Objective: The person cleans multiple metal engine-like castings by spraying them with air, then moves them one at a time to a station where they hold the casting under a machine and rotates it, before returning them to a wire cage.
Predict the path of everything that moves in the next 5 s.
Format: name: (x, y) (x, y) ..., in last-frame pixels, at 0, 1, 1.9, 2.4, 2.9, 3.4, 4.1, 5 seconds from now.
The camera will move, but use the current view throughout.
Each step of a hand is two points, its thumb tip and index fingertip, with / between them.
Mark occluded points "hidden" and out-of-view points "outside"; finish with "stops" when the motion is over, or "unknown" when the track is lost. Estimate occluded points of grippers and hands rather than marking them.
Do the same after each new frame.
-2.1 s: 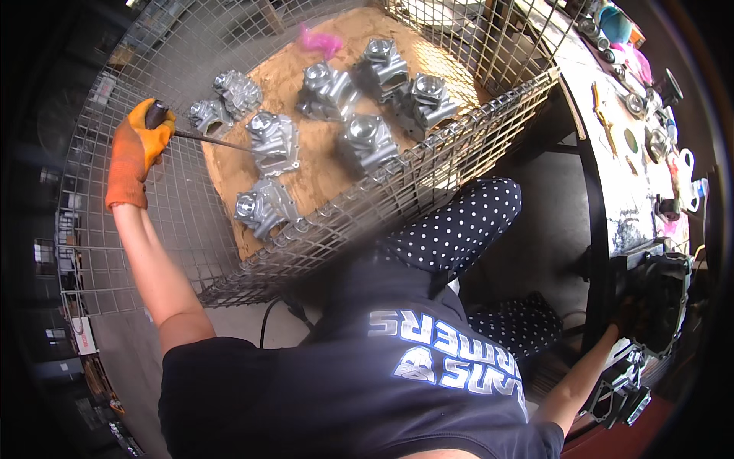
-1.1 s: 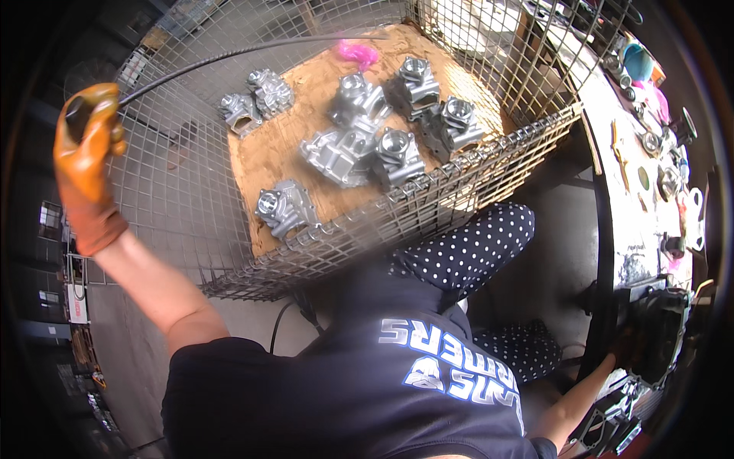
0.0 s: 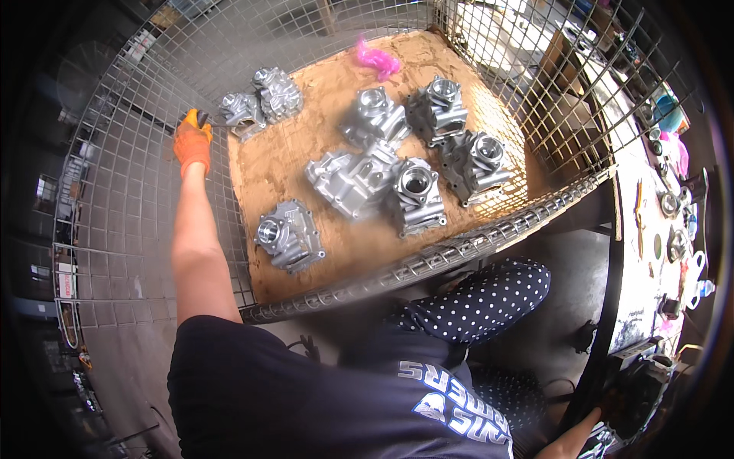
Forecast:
T-handled metal hook rod: (205, 118) (220, 117) (177, 182) (194, 92) (212, 101) (246, 104) (250, 109) (237, 133)
silver metal engine casting: (242, 115) (243, 115) (253, 172) stops
silver metal engine casting: hidden hidden hidden (638, 383) (637, 396) (631, 404) (637, 410) (633, 398)
left hand: (206, 125)/(198, 113) (222, 129)/(222, 116) (142, 151)/(138, 133) (163, 102)/(156, 100) (225, 94)/(225, 96) (248, 122)/(253, 114) (269, 130)/(264, 123) (228, 152)/(223, 154)

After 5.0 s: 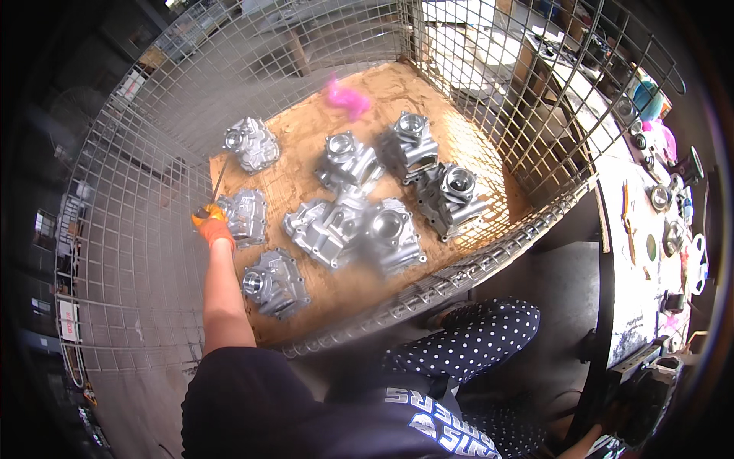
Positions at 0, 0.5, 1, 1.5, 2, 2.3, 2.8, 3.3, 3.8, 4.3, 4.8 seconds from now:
T-handled metal hook rod: (217, 187) (176, 252) (136, 242) (585, 191) (634, 274) (657, 293) stops
silver metal engine casting: (251, 145) (247, 175) (301, 189) (301, 189) (301, 189) hidden hidden hidden hidden hidden hidden
silver metal engine casting: (642, 402) (644, 386) (642, 382) (638, 396) (638, 399) (638, 397) (640, 400) (639, 384) (638, 395) (635, 405) (635, 409)
left hand: (211, 205)/(206, 208) (161, 262)/(164, 262) (149, 227)/(151, 220) (616, 273)/(629, 232) (616, 298)/(624, 289) (633, 327)/(649, 323) (624, 406)/(642, 394) (620, 390)/(638, 381) (625, 397)/(641, 392) (623, 406)/(638, 400) (622, 412)/(636, 405)
right hand: (618, 401)/(629, 402) (618, 392)/(629, 392) (614, 387)/(628, 387) (614, 390)/(624, 389) (617, 397)/(620, 397) (620, 394)/(627, 394) (613, 405)/(620, 406) (542, 419)/(543, 420) (558, 441)/(566, 432) unknown

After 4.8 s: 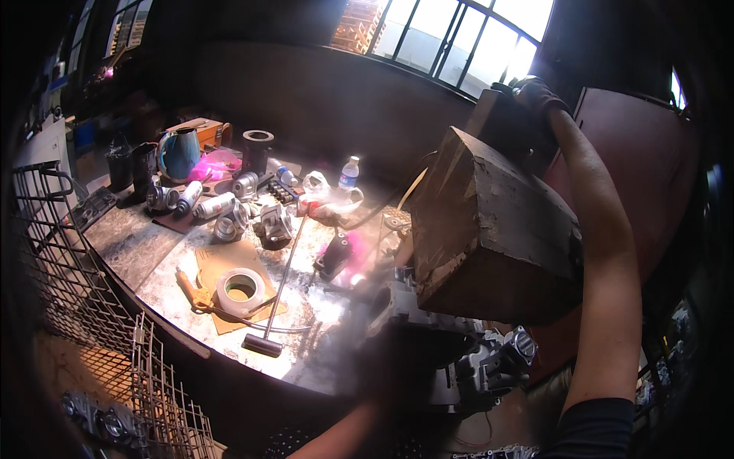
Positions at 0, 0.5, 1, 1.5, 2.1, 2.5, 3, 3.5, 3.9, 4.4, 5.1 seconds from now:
silver metal engine casting: (422, 339) (423, 348) (407, 335) (390, 319) (390, 321) (397, 322) stops
left hand: (417, 358)/(418, 337) (432, 365)/(432, 346) (406, 356)/(403, 339) (386, 355)/(382, 331) (387, 358)/(388, 332) (396, 356)/(396, 336) (392, 360)/(399, 335) (396, 361)/(405, 338) (398, 361)/(406, 336) (394, 360)/(400, 335) (394, 360)/(400, 336)
right hand: (514, 93)/(514, 91) (549, 115)/(540, 104) (406, 412)/(407, 402) (392, 415)/(396, 406) (389, 426)/(393, 418) (388, 425)/(389, 418) stops

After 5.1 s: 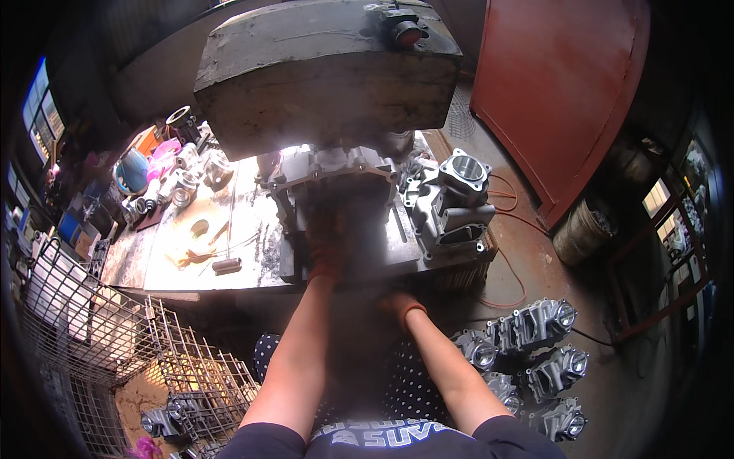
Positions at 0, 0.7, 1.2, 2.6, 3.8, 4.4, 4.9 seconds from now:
silver metal engine casting: (337, 196) (337, 197) (338, 196) (339, 210) (500, 344) (504, 343) hidden
left hand: (352, 233)/(340, 206) (350, 234)/(340, 208) (351, 235)/(339, 210) (288, 206)/(296, 197) (244, 299)/(246, 275) (164, 416)/(150, 408) (193, 395)/(189, 400)
right hand: (376, 302)/(381, 299) (375, 303)/(381, 303) (375, 303)/(379, 301) (383, 231)/(389, 225) (525, 330)/(522, 322) (528, 321)/(523, 316) (474, 310)/(475, 296)

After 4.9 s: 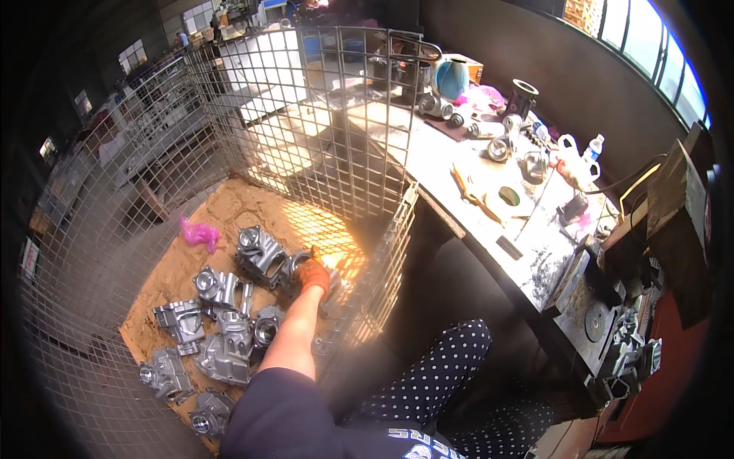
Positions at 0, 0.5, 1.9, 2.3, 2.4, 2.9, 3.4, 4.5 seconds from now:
silver metal engine casting: (307, 275) (306, 267) (603, 308) (601, 293) (600, 292) (601, 289) (600, 291) (602, 295)
left hand: (322, 269)/(311, 266) (293, 226)/(276, 195) (598, 265)/(599, 266) (586, 258)/(593, 250) (590, 256)/(595, 248) (589, 262)/(594, 246) (590, 261)/(596, 251) (593, 259)/(598, 253)
right hand: (577, 434)/(584, 427) (564, 388)/(572, 376) (612, 343)/(614, 337) (624, 315)/(626, 311) (622, 314)/(624, 307) (654, 334)/(668, 331) unknown

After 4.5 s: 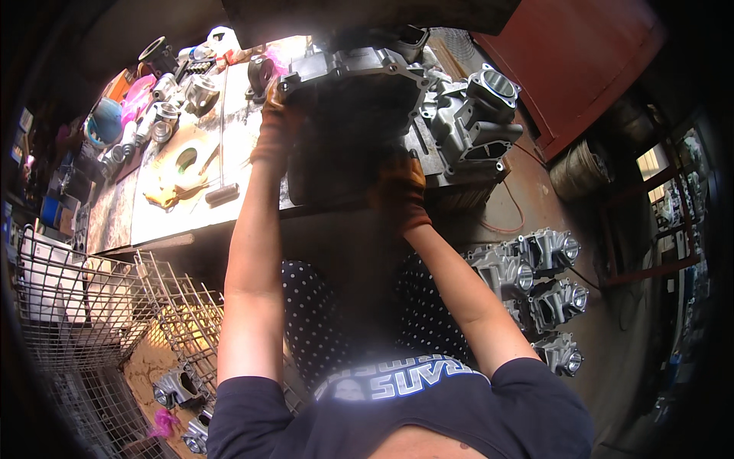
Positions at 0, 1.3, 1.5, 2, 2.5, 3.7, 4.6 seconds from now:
left hand: (302, 95)/(304, 83) (304, 99)/(282, 79) (326, 128)/(306, 102) (369, 144)/(354, 116) (373, 142)/(362, 116) (355, 141)/(348, 114) (357, 148)/(351, 117)
right hand: (369, 181)/(383, 163) (388, 224)/(391, 220) (390, 224)/(394, 219) (392, 224)/(398, 218) (395, 226)/(402, 221) stops

